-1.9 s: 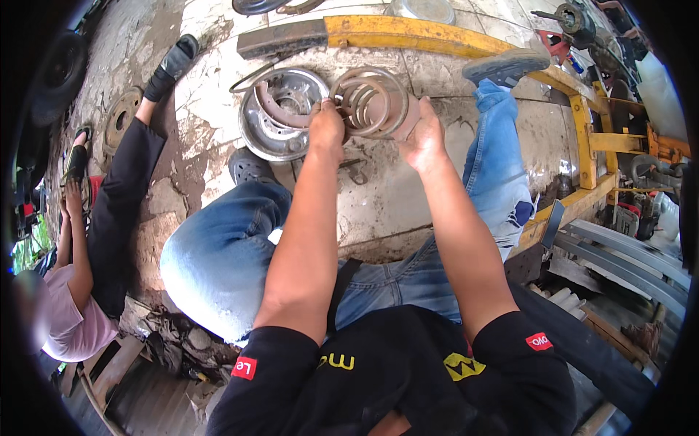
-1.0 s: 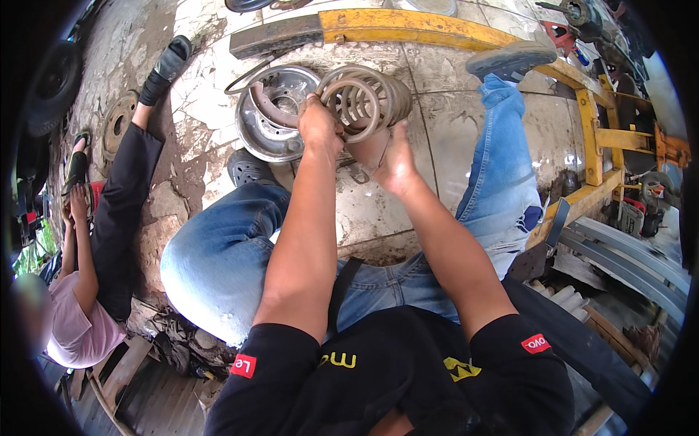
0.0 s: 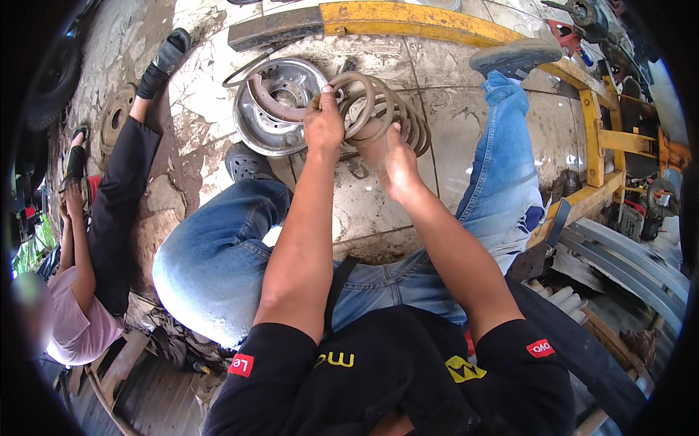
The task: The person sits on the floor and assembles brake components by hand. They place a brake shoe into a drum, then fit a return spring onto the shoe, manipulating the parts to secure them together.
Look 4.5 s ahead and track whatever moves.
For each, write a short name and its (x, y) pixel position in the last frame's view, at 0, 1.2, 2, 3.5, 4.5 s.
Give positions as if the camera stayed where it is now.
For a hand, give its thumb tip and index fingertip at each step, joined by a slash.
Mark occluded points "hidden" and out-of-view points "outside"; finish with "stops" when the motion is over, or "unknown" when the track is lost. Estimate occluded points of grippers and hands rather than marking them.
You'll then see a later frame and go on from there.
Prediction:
rusty coil spring: (371, 112) (369, 98) (356, 99) (354, 121) (363, 121)
reddish-brown sandpaper sheet: (374, 142) (388, 109) (388, 106) (370, 126) (390, 126)
left hand: (324, 86)/(322, 98) (335, 83)/(331, 105) (322, 75)/(329, 89) (338, 109)/(338, 96) (337, 110)/(343, 99)
right hand: (405, 112)/(371, 115) (411, 77)/(377, 81) (408, 92)/(378, 86) (411, 92)/(373, 98) (402, 119)/(381, 128)

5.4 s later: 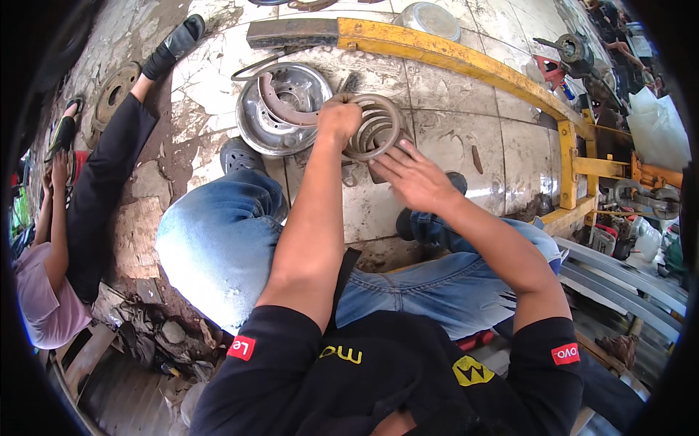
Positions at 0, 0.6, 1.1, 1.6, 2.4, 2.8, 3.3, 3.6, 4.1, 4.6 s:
rusty coil spring: (371, 128) (377, 129) (377, 131) (373, 129) (380, 107) (394, 105) (401, 107) (403, 107) (405, 105) (383, 112)
reddish-brown sandpaper sheet: (382, 169) (384, 157) (385, 169) (411, 115) (388, 123) (409, 121) (407, 125) (408, 132) (427, 112) (381, 143)
left hand: (351, 106)/(356, 99) (356, 109)/(360, 99) (356, 111)/(362, 100) (355, 111)/(359, 101) (362, 95)/(340, 86) (383, 97)/(353, 86) (390, 96)/(362, 87) (392, 96)/(364, 87) (393, 94)/(364, 84) (366, 95)/(346, 84)
right hand: (399, 172)/(376, 149) (400, 168)/(377, 148) (408, 162)/(382, 144) (414, 149)/(391, 127) (385, 155)/(372, 132) (392, 151)/(390, 125) (401, 149)/(398, 120) (395, 154)/(394, 131) (406, 145)/(404, 124) (392, 163)/(380, 143)

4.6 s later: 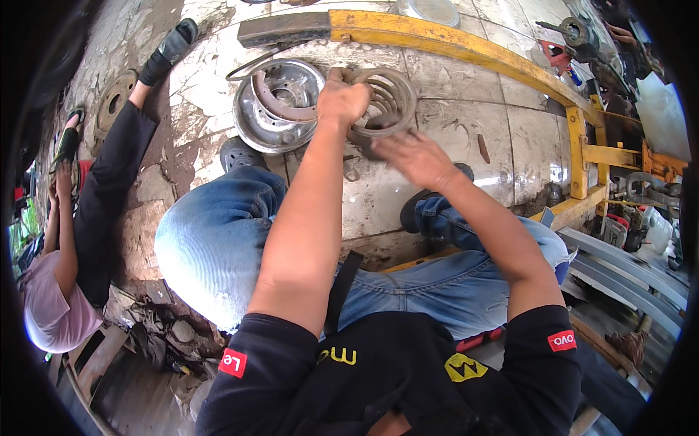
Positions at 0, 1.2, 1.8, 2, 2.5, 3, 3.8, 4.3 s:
rusty coil spring: (380, 105) (347, 111) (346, 111) (346, 112) (354, 100) (357, 93) (367, 79) (362, 75)
reddish-brown sandpaper sheet: (379, 136) (374, 125) (383, 90) (347, 142) (347, 134) (349, 135) (362, 119) (351, 120)
left hand: (361, 88)/(340, 77) (334, 96)/(333, 79) (329, 98)/(330, 80) (326, 95)/(328, 78) (334, 88)/(324, 81) (337, 81)/(307, 72) (344, 64)/(323, 66) (339, 63)/(312, 75)
right hand: (391, 157)/(378, 137) (383, 136)/(366, 127) (374, 139)/(359, 122) (366, 152)/(346, 138) (363, 150)/(349, 132) (366, 154)/(352, 134) (381, 130)/(375, 108) (370, 134)/(359, 115)

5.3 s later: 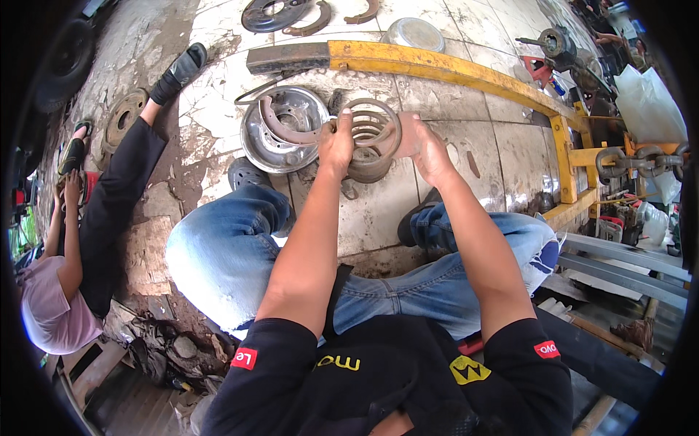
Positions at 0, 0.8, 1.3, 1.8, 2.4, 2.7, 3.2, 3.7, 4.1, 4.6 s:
rusty coil spring: (369, 136) (372, 138) (372, 139) (375, 139) (379, 140) (380, 141) (387, 142) (387, 144) (385, 151) (384, 150)
reddish-brown sandpaper sheet: (402, 134) (392, 116) (391, 135) (393, 126) (405, 124) (376, 98) (384, 100) (375, 98) (350, 117) (355, 112)
left hand: (347, 110)/(335, 123) (353, 108)/(345, 123) (357, 108)/(346, 121) (362, 108)/(350, 121) (365, 108)/(350, 122) (346, 105)/(346, 118) (349, 124)/(360, 127) (352, 124)/(357, 125) (354, 124)/(357, 124) (354, 125)/(363, 127)
right hand: (419, 115)/(400, 119) (413, 101)/(385, 103) (414, 118)/(387, 119) (417, 105)/(389, 111) (412, 108)/(400, 116) (379, 98)/(377, 99) (372, 110)/(371, 103) (362, 115)/(364, 107) (358, 122)/(361, 113) (367, 111)/(371, 109)

